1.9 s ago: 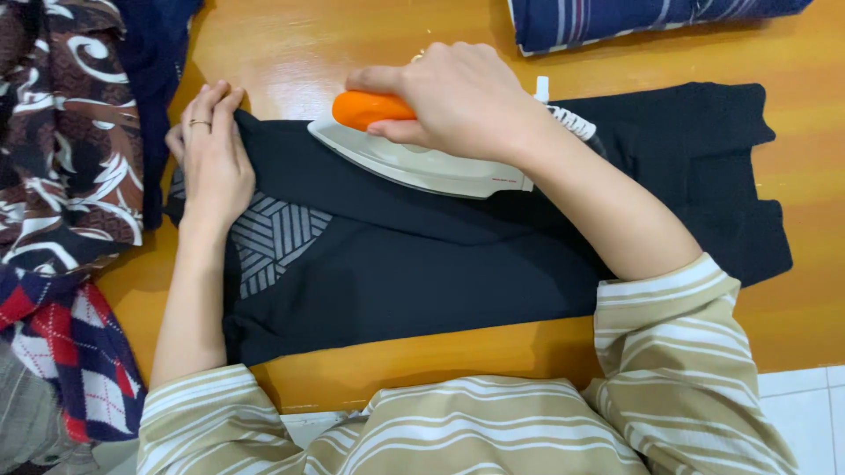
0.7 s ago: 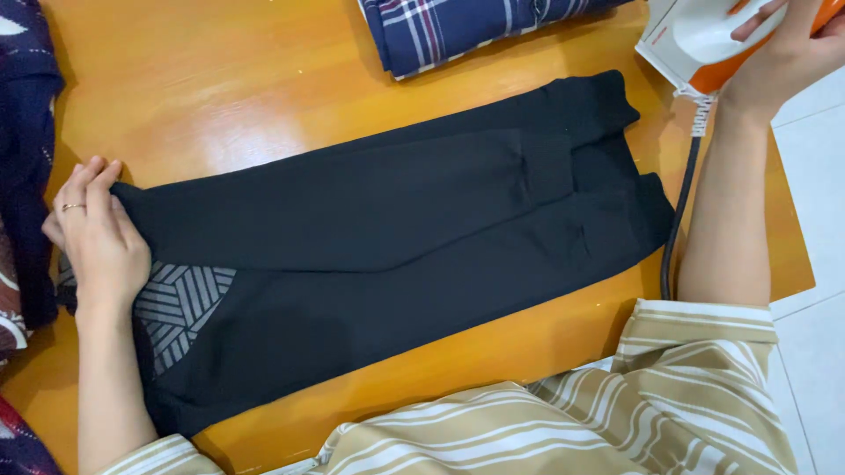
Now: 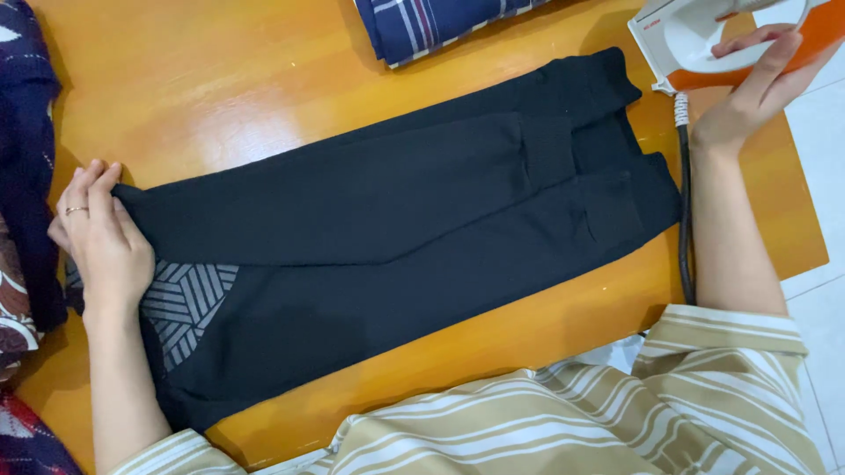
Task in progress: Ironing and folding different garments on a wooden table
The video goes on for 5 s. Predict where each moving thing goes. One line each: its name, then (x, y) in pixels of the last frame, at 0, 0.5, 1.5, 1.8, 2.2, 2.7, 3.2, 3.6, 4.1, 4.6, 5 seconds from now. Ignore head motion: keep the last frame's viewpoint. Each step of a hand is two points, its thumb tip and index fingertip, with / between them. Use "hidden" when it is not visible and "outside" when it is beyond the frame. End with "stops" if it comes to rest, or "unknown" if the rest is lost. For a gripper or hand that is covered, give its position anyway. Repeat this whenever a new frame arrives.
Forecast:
white and orange iron: (720, 37) (421, 143) stops
black sweatshirt with grey pattern: (380, 244) (380, 244) (387, 229) (392, 219) (395, 216) (378, 216) (260, 282) (280, 252) (340, 228) (334, 233) (340, 223)
left hand: (115, 209)/(117, 168) (109, 205)/(103, 170) (268, 262)/(205, 210) (214, 236)/(183, 195) (90, 171)/(60, 139) (109, 153)/(78, 128) (122, 220)/(122, 198) (358, 375)/(339, 307) (254, 261)/(221, 214) (231, 243)/(209, 209) (316, 352)/(329, 306)
right hand: (794, 40)/(786, 18) (621, 101)/(645, 70) (607, 132)/(628, 83) (577, 151)/(600, 90) (586, 136)/(602, 81) (579, 114)/(600, 52) (222, 239)/(175, 187) (381, 141)/(365, 118) (494, 226)/(506, 212) (400, 151)/(410, 123) (480, 190)/(445, 168)

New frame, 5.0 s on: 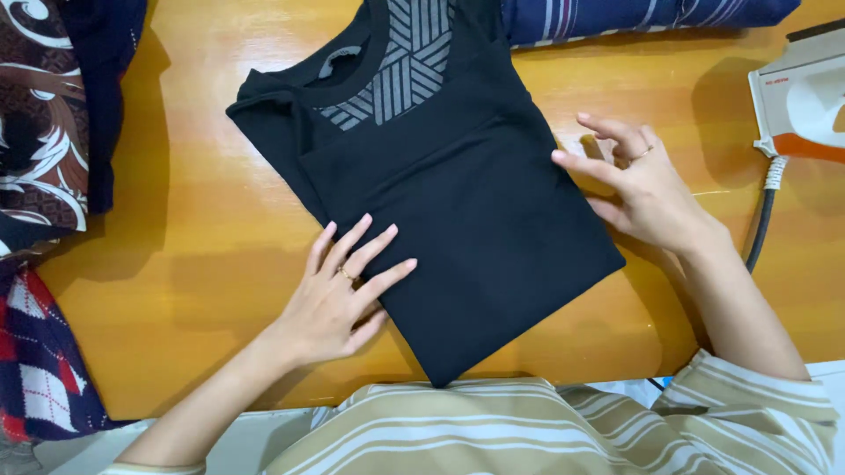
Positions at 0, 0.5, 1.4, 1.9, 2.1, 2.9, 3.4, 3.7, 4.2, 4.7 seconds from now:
black sweatshirt with grey pattern: (436, 185) (425, 208) (359, 121) (381, 123) (381, 121) (382, 104) (372, 100) (376, 105) (380, 97) (383, 100)
left hand: (379, 304)/(413, 262) (322, 290)/(387, 262) (235, 136)/(241, 132) (222, 63)/(232, 73) (243, 71)/(249, 72) (202, 60)/(195, 73) (206, 46)/(221, 48) (259, 54)/(248, 77) (223, 39)/(222, 95) (230, 37)/(244, 77)
right hand: (579, 193)/(559, 160) (555, 224)/(512, 227) (460, 89)/(471, 101) (505, 39)/(496, 64) (477, 45)/(484, 43) (527, 8)/(531, 24) (461, 38)/outside (458, 39)/(447, 12) (482, 3)/(516, 46) outside/(522, 49)

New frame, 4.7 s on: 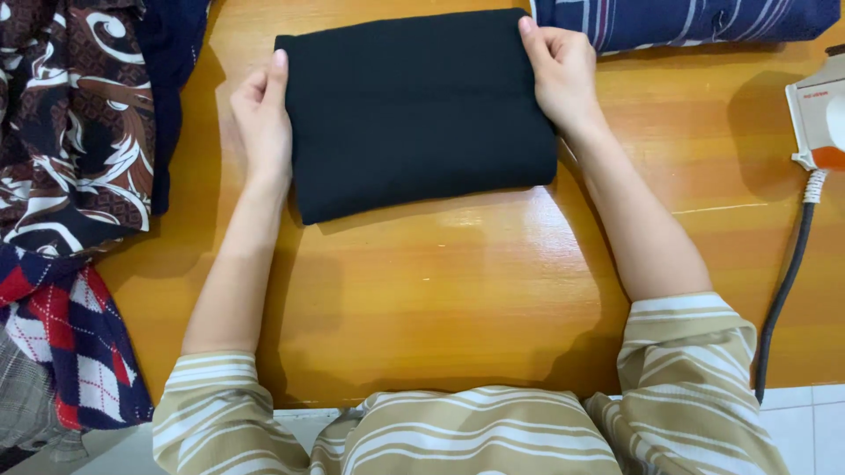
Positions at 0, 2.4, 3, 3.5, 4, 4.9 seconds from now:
black sweatshirt with grey pattern: (417, 113) outside outside stops
brown batik shirt: (73, 125) (73, 125) (73, 125) (73, 125) (37, 116) (390, 119)
navy and red argyle sweater: (77, 336) (77, 336) (77, 336) (77, 336) (77, 336) (93, 247)
left hand: (279, 56)/(290, 92) outside (346, 24)/outside outside outside/(74, 12) (426, 114)/(436, 87)
right hand: (529, 15)/(556, 64) (493, 38)/outside (536, 54)/outside (550, 71)/(558, 4) (549, 71)/(552, 12) (562, 125)/(532, 101)

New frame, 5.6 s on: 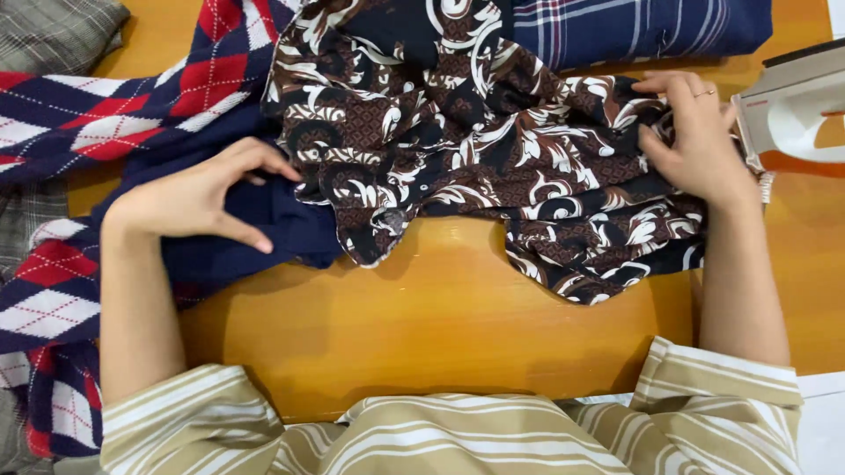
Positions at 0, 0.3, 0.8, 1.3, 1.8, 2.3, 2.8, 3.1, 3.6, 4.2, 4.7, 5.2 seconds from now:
brown batik shirt: (475, 145) (473, 147) (495, 154) (496, 153) (493, 156) (542, 162) (493, 181) (465, 113) (486, 134) (465, 133) (439, 103) (419, 121)
navy and red argyle sweater: (139, 198) (158, 184) (143, 170) stops
left hand: (268, 249)/(297, 176) (175, 212)/(207, 171) (318, 139)/(307, 121) (416, 287)/(445, 281) (412, 208)/(378, 208) (360, 152)/(350, 154) (447, 112)/(472, 87) outside (386, 120)/outside (430, 62)/(437, 75) outside (356, 105)/(357, 52)
right hand: (648, 132)/(641, 92) (629, 128)/(636, 91) (629, 119)/(629, 103) (601, 178)/(572, 128) (625, 236)/(611, 214) (795, 95)/(776, 64) (549, 168)/(539, 78) (708, 120)/(677, 82) (667, 83)/(663, 98) (585, 104)/(607, 87) (530, 108)/(567, 123) (479, 174)/(481, 128)

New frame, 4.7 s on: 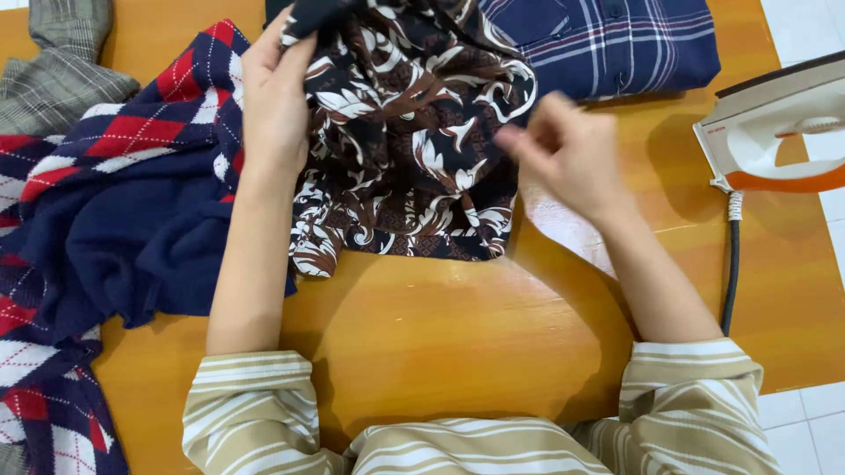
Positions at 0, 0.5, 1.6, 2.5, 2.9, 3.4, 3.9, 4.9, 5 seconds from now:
brown batik shirt: (409, 139) (399, 155) (450, 194) (431, 156) (437, 160) (430, 184) (436, 199) (447, 247) (447, 247)
left hand: (321, 30)/outside (342, 144)/(340, 99) (365, 196)/(347, 153) (230, 164)/(211, 143) (429, 263)/(437, 212) (354, 260)/(354, 256) (369, 283)/(344, 236) (344, 287)/(354, 273) (335, 202)/(341, 186)
right hand: (496, 138)/(530, 148) (459, 199)/(457, 158) (500, 233)/(512, 200) (642, 148)/(599, 139) (552, 198)/(553, 169) (684, 153)/(667, 165) (568, 240)/(576, 209) (528, 239)/(520, 204) (527, 227)/(522, 184)

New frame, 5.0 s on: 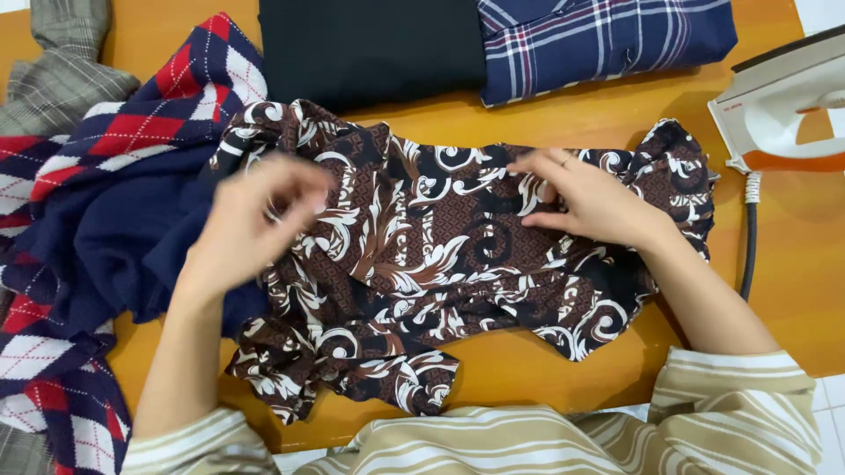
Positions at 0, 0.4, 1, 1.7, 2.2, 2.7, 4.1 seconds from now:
brown batik shirt: (442, 244) (440, 242) (450, 227) (455, 242) (438, 240) (419, 207) (420, 177)
left hand: (321, 205)/(326, 188) (279, 113)/(282, 92) (272, 141)/(282, 92) (336, 157)/(316, 151) (232, 131)/(215, 113) (156, 82)/(122, 72) (179, 94)/(72, 51)
right hand: (524, 220)/(518, 176) (561, 162)/(563, 148) (694, 63)/(702, 71) (665, 58)/(675, 40) (536, 174)/(513, 130) (594, 157)/(583, 119) unknown

